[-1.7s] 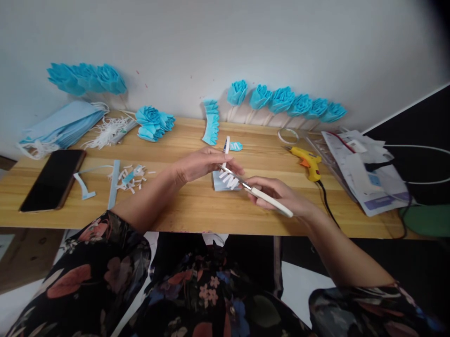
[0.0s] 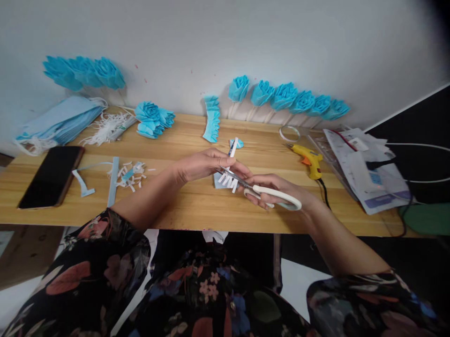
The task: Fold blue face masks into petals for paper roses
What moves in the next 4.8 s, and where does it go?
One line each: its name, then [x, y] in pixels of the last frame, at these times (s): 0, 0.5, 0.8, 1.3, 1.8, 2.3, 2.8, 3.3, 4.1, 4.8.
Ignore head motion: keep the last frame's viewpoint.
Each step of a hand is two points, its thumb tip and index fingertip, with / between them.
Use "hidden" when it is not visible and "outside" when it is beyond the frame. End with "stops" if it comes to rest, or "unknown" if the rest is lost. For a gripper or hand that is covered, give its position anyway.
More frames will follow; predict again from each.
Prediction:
white-handled scissors: [264, 193] [263, 192] [260, 192] [263, 194] [264, 193] [264, 192] [262, 192] [264, 196] [389, 209] [339, 204]
thin white tape roll: [233, 150] [234, 150] [234, 150] [231, 147] [232, 148] [234, 149] [234, 149] [237, 149] [277, 140] [296, 135]
left hand: [239, 161]/[247, 176] [239, 161]/[249, 176] [239, 160]/[249, 176] [236, 157]/[247, 171] [236, 157]/[247, 172] [237, 161]/[247, 174] [238, 161]/[247, 175] [242, 164]/[246, 177] [274, 148]/[270, 148] [296, 139]/[298, 133]
right hand: [258, 200]/[239, 192] [259, 201]/[237, 193] [254, 201]/[234, 193] [259, 204]/[236, 194] [257, 202]/[241, 195] [258, 201]/[237, 192] [255, 202]/[236, 192] [250, 203]/[233, 192] [405, 206]/[349, 197] [335, 199]/[312, 200]

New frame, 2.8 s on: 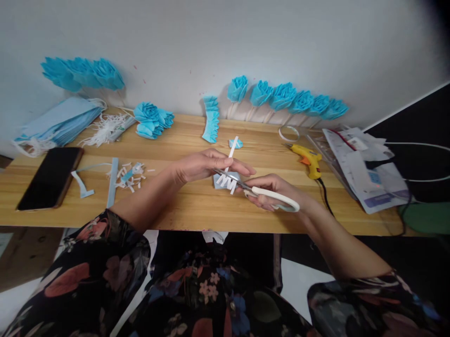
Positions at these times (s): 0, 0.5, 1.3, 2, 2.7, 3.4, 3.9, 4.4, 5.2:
white-handled scissors: [262, 192] [263, 196] [383, 208] [333, 203] [275, 181] [272, 181] [271, 185] stops
thin white tape roll: [233, 149] [236, 149] [275, 140] [295, 135] [289, 134] stops
left hand: [237, 161]/[246, 175] [242, 164]/[246, 177] [273, 148]/[270, 148] [295, 139]/[298, 133] [261, 212]/[272, 205] [254, 217]/[266, 210] [213, 138]/[217, 137] [208, 145]/[212, 145] [223, 158]/[219, 164]
right hand: [254, 202]/[235, 192] [249, 203]/[232, 193] [404, 205]/[348, 197] [334, 199]/[311, 200] [281, 178]/[273, 174] [284, 180]/[278, 174] [254, 157]/[249, 163] [224, 154]/[222, 156] [227, 151]/[221, 138]

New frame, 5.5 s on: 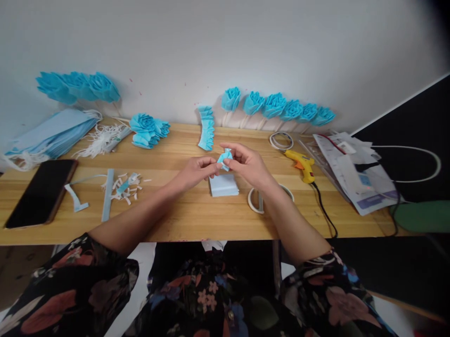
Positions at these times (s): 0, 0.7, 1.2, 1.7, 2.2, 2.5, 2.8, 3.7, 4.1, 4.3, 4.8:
small white tape piece: hidden hidden hidden hidden [270, 161] [273, 158] [254, 164] [222, 165] [221, 166] [221, 167] [235, 164]
right hand: [223, 161]/[217, 146] [273, 165]/[268, 162] [265, 169]/[262, 170] [265, 168]/[262, 170] [271, 162]/[270, 165] [272, 160]/[271, 163] [255, 166]/[252, 167] [230, 169]/[225, 172] [227, 168]/[222, 172] [226, 169]/[220, 166] [235, 165]/[235, 162]

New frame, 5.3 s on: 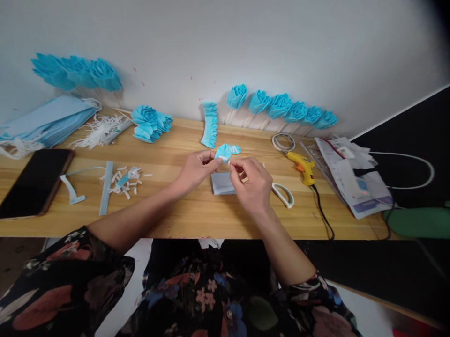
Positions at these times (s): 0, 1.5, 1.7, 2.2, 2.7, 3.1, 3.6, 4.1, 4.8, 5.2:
folded blue petal: [223, 153] [230, 168] [228, 171] [229, 173] [226, 169] [230, 168] [230, 165] [230, 162] [227, 162] [225, 161]
left hand: [223, 160]/[218, 167] [226, 168]/[221, 175] [228, 172]/[222, 180] [226, 171]/[223, 178] [224, 164]/[221, 172] [225, 166]/[221, 174] [227, 169]/[221, 173] [224, 167]/[218, 170] [225, 159]/[222, 162] [225, 160]/[219, 163]
right hand: [233, 167]/[228, 168] [241, 160]/[236, 163] [233, 168]/[228, 168] [231, 169]/[225, 168] [233, 168]/[222, 167] [238, 160]/[228, 148] [228, 162]/[225, 148] [235, 150]/[228, 141] [228, 167]/[224, 147] [278, 165]/[274, 164]

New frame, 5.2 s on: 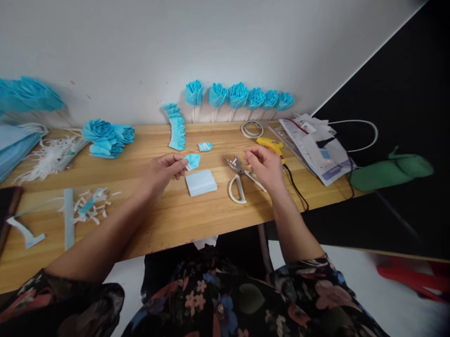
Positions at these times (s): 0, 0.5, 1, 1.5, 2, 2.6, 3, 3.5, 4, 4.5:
folded blue petal: [192, 162] [193, 163] [196, 166] [198, 175] [197, 176] [198, 176] [196, 175] [190, 169] [193, 163] [190, 161]
left hand: [191, 161]/[187, 165] [191, 162]/[188, 168] [195, 164]/[190, 172] [197, 171]/[193, 176] [196, 172]/[194, 176] [194, 171]/[192, 176] [193, 167]/[193, 175] [191, 165]/[188, 169] [191, 161]/[188, 165] [187, 155]/[187, 162]
right hand: [245, 154]/[242, 154] [239, 167]/[236, 168] [242, 160]/[237, 160] [204, 170]/[197, 172] [205, 173]/[195, 175] [205, 172]/[198, 172] [205, 174]/[192, 175] [204, 173]/[191, 165] [193, 167]/[187, 151] [196, 163]/[189, 148]

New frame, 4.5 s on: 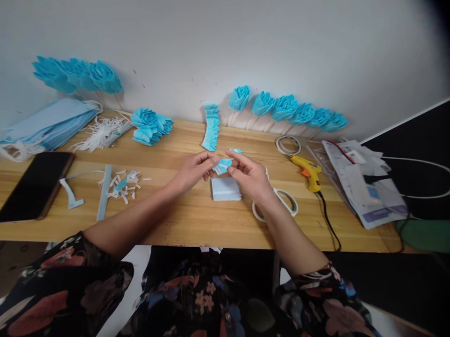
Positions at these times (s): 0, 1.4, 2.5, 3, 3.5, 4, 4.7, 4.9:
folded blue petal: [222, 166] [217, 158] [217, 166] [215, 159] [227, 145] stops
left hand: [222, 160]/[218, 166] [216, 158]/[211, 163] [210, 170]/[212, 172] [208, 158]/[209, 160] [222, 144]/[226, 141] unknown
right hand: [227, 169]/[223, 152] [251, 153]/[248, 140] [246, 149]/[239, 150] [239, 144]/[231, 143] [245, 158]/[240, 139] [240, 153]/[238, 132] [257, 151]/[253, 132] [292, 178]/[282, 161]

